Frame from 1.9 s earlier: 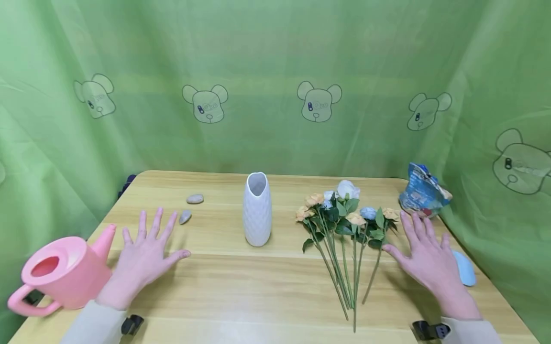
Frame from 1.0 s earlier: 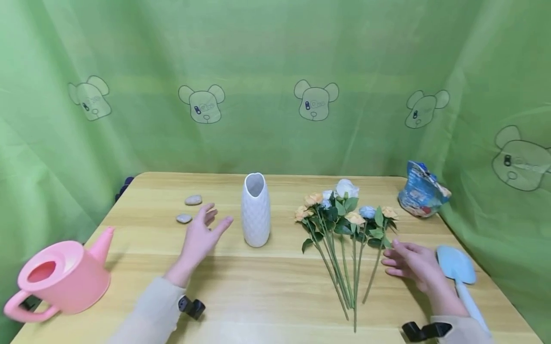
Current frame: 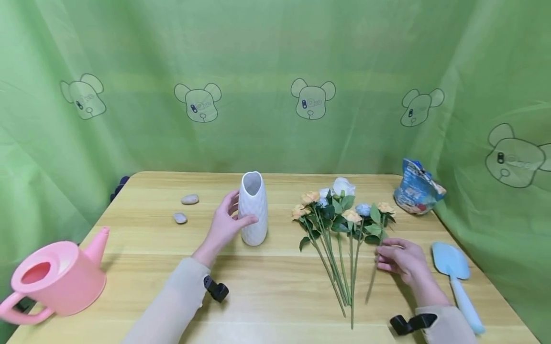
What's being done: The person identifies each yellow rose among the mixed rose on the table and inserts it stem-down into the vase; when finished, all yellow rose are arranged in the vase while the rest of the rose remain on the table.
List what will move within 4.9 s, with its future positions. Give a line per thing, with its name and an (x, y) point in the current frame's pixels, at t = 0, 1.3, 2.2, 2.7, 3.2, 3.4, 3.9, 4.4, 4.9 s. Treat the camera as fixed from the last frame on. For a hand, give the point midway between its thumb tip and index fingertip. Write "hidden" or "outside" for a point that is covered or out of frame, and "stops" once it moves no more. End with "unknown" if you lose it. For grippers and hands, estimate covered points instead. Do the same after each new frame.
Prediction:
yellow rose: (381, 229) (338, 155) (298, 83) (265, 124) (247, 159) stops
right hand: (390, 243) (346, 184) (299, 119) (277, 156) (271, 175) (276, 181) (312, 193) (343, 215) (337, 233)

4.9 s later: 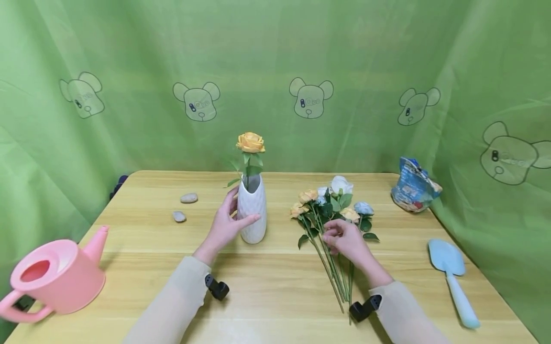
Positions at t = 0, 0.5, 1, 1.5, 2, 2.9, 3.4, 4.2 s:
yellow rose: (314, 215) (319, 207) (318, 188) (313, 141) (319, 97) (272, 136) (266, 156) (266, 156)
right hand: (336, 231) (335, 226) (331, 209) (317, 168) (314, 123) (278, 161) (287, 181) (332, 193)

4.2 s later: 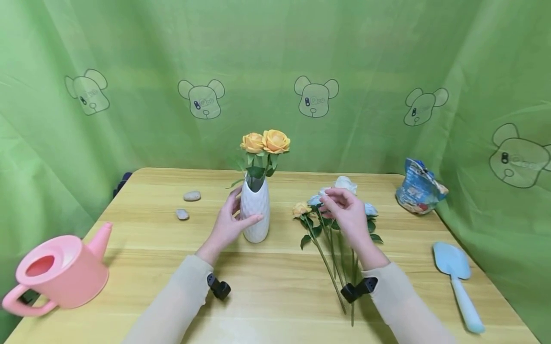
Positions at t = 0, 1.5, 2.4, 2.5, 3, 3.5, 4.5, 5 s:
yellow rose: (309, 228) (310, 229) (315, 198) (316, 195) (333, 160) (310, 125) (236, 167) (244, 178)
right hand: (336, 194) (327, 239) (330, 220) (330, 217) (335, 184) (309, 147) (263, 176) (272, 190)

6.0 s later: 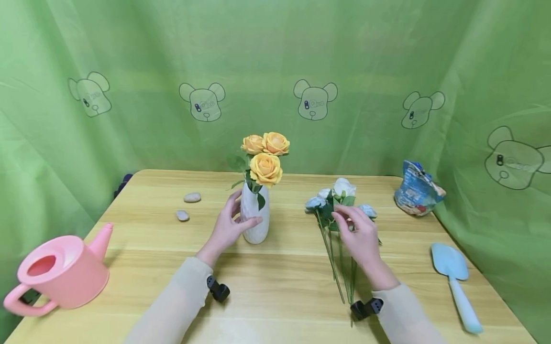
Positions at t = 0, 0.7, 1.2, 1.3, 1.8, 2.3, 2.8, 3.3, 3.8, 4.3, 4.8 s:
yellow rose: (349, 229) (349, 229) (352, 235) (352, 235) (355, 231) (354, 211) (376, 172) (381, 142) (328, 151) (309, 145) (295, 159)
right hand: (346, 210) (369, 227) (365, 235) (364, 235) (367, 231) (363, 214) (370, 178) (365, 150) (324, 160) (305, 160) (302, 177)

